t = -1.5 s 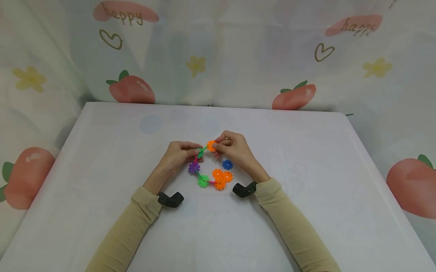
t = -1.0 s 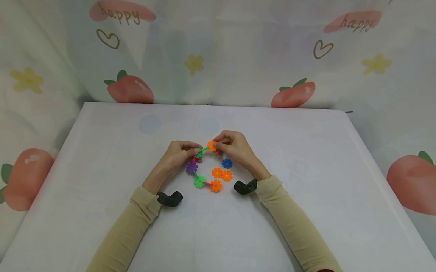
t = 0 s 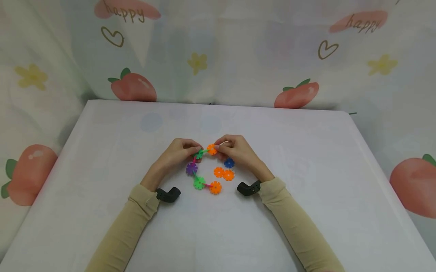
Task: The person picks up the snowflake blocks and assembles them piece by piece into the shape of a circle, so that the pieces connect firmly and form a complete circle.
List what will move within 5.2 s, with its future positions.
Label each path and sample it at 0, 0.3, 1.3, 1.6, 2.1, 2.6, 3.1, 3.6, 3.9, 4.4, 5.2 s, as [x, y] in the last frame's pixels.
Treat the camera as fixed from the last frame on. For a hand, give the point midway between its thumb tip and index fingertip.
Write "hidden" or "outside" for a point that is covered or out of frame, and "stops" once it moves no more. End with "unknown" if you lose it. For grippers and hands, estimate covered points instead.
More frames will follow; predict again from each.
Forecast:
multicolored snowflake block chain: [196, 169] [194, 171] [192, 177] stops
blue snowflake block: [229, 162] [229, 162] [228, 163] [231, 163] [233, 163] [227, 152] [215, 152] [210, 153] [209, 154] stops
right hand: [223, 147] [223, 148] [235, 162] [238, 163] [240, 163] [235, 153] [225, 154] [222, 155] [221, 157] [219, 157] [226, 158]

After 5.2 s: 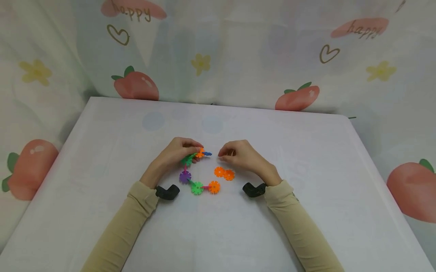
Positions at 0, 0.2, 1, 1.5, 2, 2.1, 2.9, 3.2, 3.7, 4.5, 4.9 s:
orange snowflake block: [219, 172] [219, 172] [221, 156] [214, 154] [213, 155] [212, 156] [212, 156] [211, 154] [212, 155] [209, 157] [207, 156]
orange snowflake block: [230, 175] [230, 175] [230, 175] [230, 175] [230, 175] [230, 175] [230, 175] [230, 175] [230, 173] [219, 161] [214, 158]
right hand: [228, 158] [227, 167] [230, 154] [224, 153] [222, 155] [222, 156] [225, 154] [238, 162] [240, 174] [229, 162] [225, 160]

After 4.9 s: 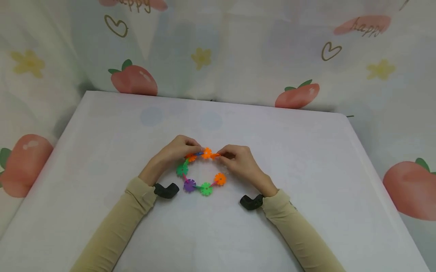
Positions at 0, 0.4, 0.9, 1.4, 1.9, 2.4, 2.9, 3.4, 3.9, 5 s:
orange snowflake block: [215, 156] [213, 151] [212, 151] [213, 151] [208, 152] stops
white snowflake block: hidden hidden hidden hidden [226, 166] [228, 165] [224, 158] [219, 155] [217, 151] [214, 155]
right hand: [225, 157] [222, 153] [221, 154] [222, 153] [235, 164] [236, 166] [233, 158] [228, 153] [227, 151] [224, 154]

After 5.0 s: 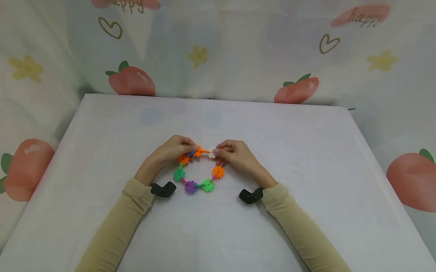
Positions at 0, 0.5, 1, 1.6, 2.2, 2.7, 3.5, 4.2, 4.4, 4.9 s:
blue snowflake block: [191, 154] [191, 153] [190, 153] [187, 153] [186, 152] [185, 156] [185, 157] [184, 155] [181, 156] [180, 157]
orange snowflake block: [198, 151] [197, 150] [197, 150] [194, 150] [192, 148] [191, 152] [191, 153] [190, 151] stops
orange snowflake block: [206, 152] [205, 151] [204, 150] [201, 148] [199, 147] [197, 147] [196, 148] stops
white snowflake block: [213, 153] [213, 151] [211, 151] [208, 148] [206, 146] [203, 145] [203, 147] [202, 145] [199, 145] [199, 147]
orange snowflake block: hidden [249, 158] [249, 157] [228, 154] [215, 150] [212, 148] [210, 148] [209, 147] [206, 148] [206, 151]
right hand: [223, 152] [254, 150] [257, 157] [240, 154] [228, 152] [223, 150] [221, 152] [220, 150] [226, 157] [232, 168]

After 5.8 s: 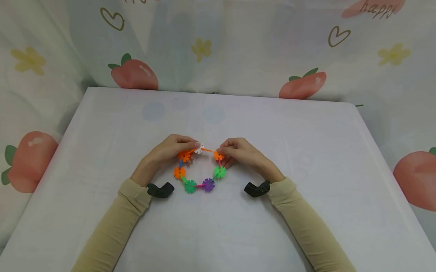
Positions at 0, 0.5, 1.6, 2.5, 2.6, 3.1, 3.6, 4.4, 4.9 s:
multicolored snowflake block chain: [200, 168] [203, 169] [205, 167] [206, 162] [208, 159] [210, 156] stops
blue snowflake block: [181, 164] [184, 166] [186, 166] [189, 158] [191, 154] [193, 151] [191, 152] hidden hidden
orange snowflake block: [185, 156] [187, 158] [188, 157] [193, 150] [196, 147] stops
orange snowflake block: [191, 151] [193, 153] [194, 151] [199, 146] [201, 143] stops
white snowflake block: [199, 149] [200, 149] [201, 148] [206, 143] [208, 140] stops
orange snowflake block: [206, 150] [209, 150] [209, 148] [213, 143] [215, 141] stops
left hand: [208, 145] [210, 147] [211, 147] [211, 140] [212, 137] [210, 138] [205, 155] [204, 163] [206, 163]
right hand: [226, 153] [226, 148] [226, 146] [227, 143] [230, 140] [232, 138] [224, 153] [213, 175] [211, 174]

